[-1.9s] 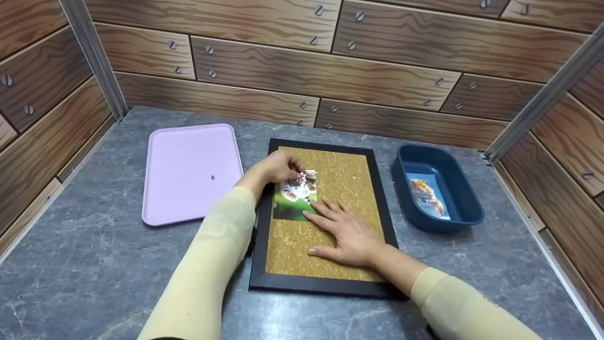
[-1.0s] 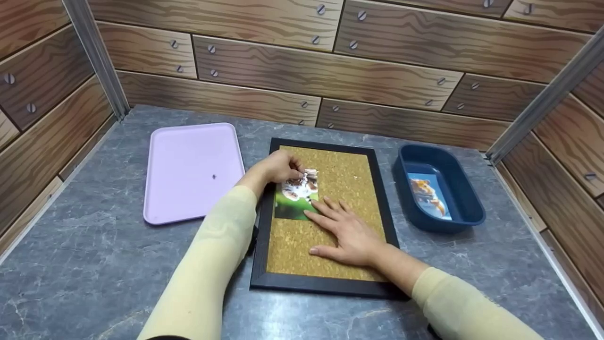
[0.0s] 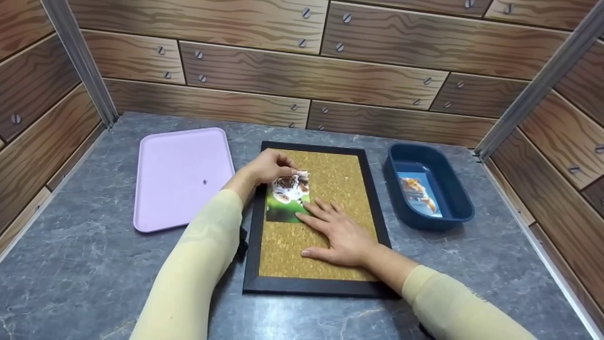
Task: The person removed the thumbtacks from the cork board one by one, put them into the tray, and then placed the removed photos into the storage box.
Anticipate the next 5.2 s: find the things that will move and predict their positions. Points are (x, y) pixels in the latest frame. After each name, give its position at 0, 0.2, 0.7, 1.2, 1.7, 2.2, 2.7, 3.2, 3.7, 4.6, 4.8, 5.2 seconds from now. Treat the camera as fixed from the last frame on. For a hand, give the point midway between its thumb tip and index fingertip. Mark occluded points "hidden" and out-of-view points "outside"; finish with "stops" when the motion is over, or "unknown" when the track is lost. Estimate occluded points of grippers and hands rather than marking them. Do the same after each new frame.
small silver thumbtack: (296, 172) (295, 169) (294, 155) (280, 149) (271, 146) (251, 142) (228, 148) (219, 161) (209, 168) (209, 183) (211, 186) (212, 192)
left hand: (305, 177) (305, 172) (304, 162) (290, 156) (280, 153) (261, 149) (240, 155) (231, 166) (221, 174) (221, 187) (222, 190) (224, 193)

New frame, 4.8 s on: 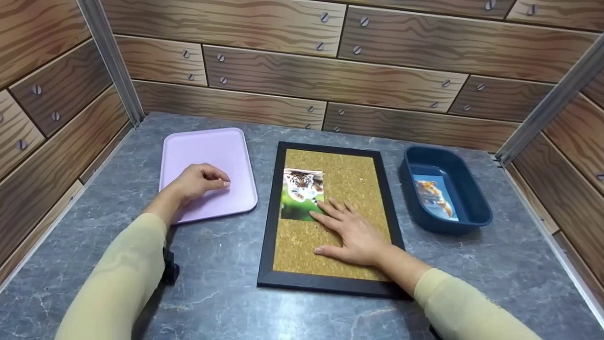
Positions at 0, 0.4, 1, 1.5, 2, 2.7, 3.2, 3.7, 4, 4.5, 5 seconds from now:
left hand: (239, 187) (241, 191) (241, 192) (242, 190) (243, 186) (261, 172) (286, 168) (302, 166) (307, 165) (308, 166) (307, 172)

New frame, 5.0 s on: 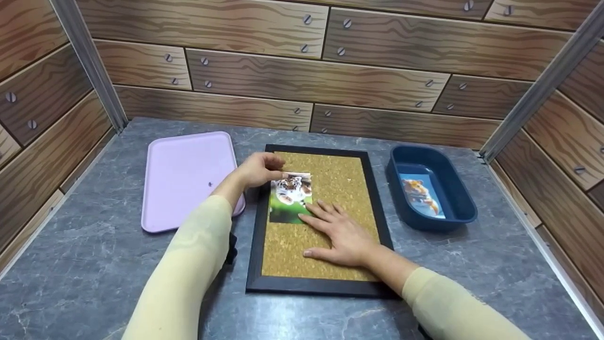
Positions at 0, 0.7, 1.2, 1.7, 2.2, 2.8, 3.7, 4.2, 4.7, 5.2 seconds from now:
left hand: (295, 174) (296, 175) (296, 168) (295, 163) (295, 175) (294, 187) (290, 190) (289, 188) stops

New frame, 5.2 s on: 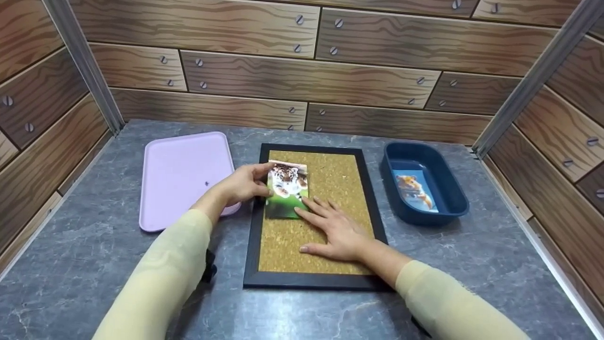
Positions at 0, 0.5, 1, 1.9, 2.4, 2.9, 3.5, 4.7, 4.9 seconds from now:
tiger photo: (287, 190) (286, 186) (280, 178) (286, 159) (292, 151) (301, 142) (313, 143) (363, 148) (373, 151)
left hand: (284, 183) (282, 181) (276, 172) (281, 153) (286, 145) (294, 137) (306, 137) (353, 142) (361, 145)
right hand: (307, 230) (307, 229) (308, 228) (309, 227) (314, 224) (346, 209) (419, 190) (451, 198) (454, 198)

